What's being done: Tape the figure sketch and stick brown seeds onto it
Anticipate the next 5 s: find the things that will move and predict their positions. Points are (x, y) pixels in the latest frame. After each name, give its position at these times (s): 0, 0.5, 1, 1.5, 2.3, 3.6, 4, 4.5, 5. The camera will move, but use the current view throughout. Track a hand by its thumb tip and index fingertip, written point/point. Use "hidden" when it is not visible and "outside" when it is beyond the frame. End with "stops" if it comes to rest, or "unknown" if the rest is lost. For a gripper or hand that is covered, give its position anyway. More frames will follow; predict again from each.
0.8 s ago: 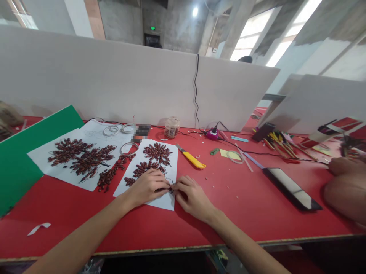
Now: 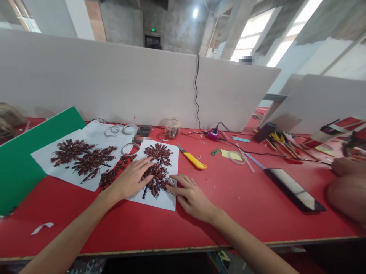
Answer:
white sketch sheet with brown seeds: (154, 173) (156, 172) (155, 172) (155, 171) (155, 171) (159, 176) (158, 175) (155, 158) (158, 144)
left hand: (152, 175)/(155, 164) (151, 176)/(155, 166) (146, 187)/(149, 169) (153, 212)/(162, 189) (155, 182)/(156, 165) (149, 147)/(154, 144) (153, 142)/(153, 144) (145, 129)/(144, 132) (141, 116)/(138, 121)
right hand: (180, 193)/(165, 187) (178, 192)/(164, 180) (171, 201)/(159, 186) (171, 205)/(160, 187) (157, 178)/(155, 163) (168, 149)/(166, 145) (171, 147)/(170, 146) (173, 132)/(173, 134) (183, 113)/(184, 116)

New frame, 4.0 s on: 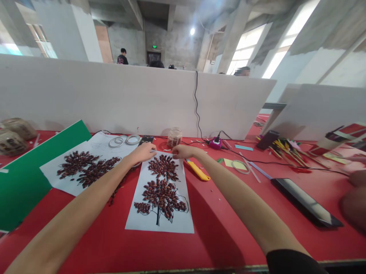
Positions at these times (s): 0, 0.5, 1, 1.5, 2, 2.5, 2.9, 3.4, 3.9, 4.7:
white sketch sheet with brown seeds: (161, 186) (157, 170) (160, 157) (170, 192) (166, 187) (162, 185) (162, 185) (161, 185) (164, 149) (165, 189)
left hand: (155, 153)/(155, 155) (147, 141)/(147, 143) (145, 130)/(141, 135) (148, 143)/(147, 145) (167, 180)/(168, 170) (149, 167)/(149, 158) (147, 157)/(151, 150) (151, 149)/(150, 150) (142, 125)/(140, 126) (148, 151)/(146, 153)
right hand: (173, 158)/(173, 157) (175, 143)/(175, 145) (184, 127)/(185, 129) (182, 140)/(183, 140) (180, 167)/(175, 163) (180, 178)/(177, 166) (171, 157)/(167, 152) (174, 156)/(174, 156) (191, 130)/(192, 134) (181, 152)/(183, 156)

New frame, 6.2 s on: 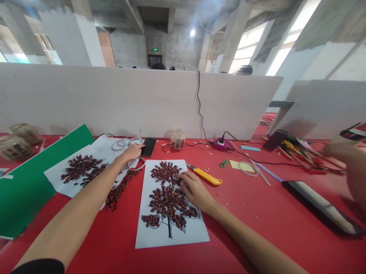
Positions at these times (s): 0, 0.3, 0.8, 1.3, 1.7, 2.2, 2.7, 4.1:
left hand: (142, 148)/(144, 146) (144, 150)/(143, 144) (140, 149)/(144, 141) (137, 146)/(143, 141) (163, 179)/(167, 177) (168, 193)/(174, 178) (168, 192)/(171, 179) (174, 216)/(180, 215)
right hand: (182, 182)/(176, 178) (182, 182)/(176, 179) (182, 182)/(176, 179) (183, 181)/(177, 178) (188, 182)/(182, 180) (189, 184)/(182, 182) (183, 214)/(175, 216) (187, 224)/(182, 223)

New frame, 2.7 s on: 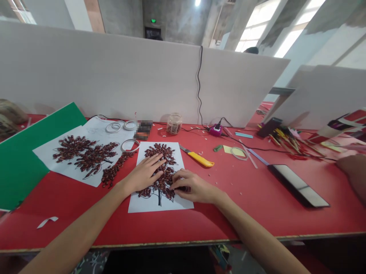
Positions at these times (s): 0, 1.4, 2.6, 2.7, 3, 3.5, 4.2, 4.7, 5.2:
left hand: (163, 171)/(167, 160) (168, 192)/(174, 191) (164, 196)/(171, 193) (164, 196)/(171, 193) (163, 198)/(171, 194) (161, 189)/(169, 187) (162, 200)/(171, 195) stops
right hand: (177, 190)/(169, 192) (180, 198)/(176, 197) (177, 193)/(176, 198) (177, 193)/(175, 198) (177, 200)/(173, 205) (184, 198)/(174, 192) (181, 199)/(173, 195) (176, 193)/(173, 196) (174, 200)/(176, 204)

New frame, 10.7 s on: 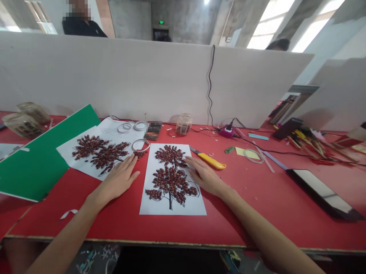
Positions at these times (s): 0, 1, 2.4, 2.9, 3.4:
black smartphone: (153, 130) (153, 130) (155, 129) (163, 129) (162, 130)
left hand: (138, 171)/(137, 157) (148, 151)/(149, 142) (157, 139)/(150, 127) (166, 137)/(159, 129) (138, 141)/(140, 137)

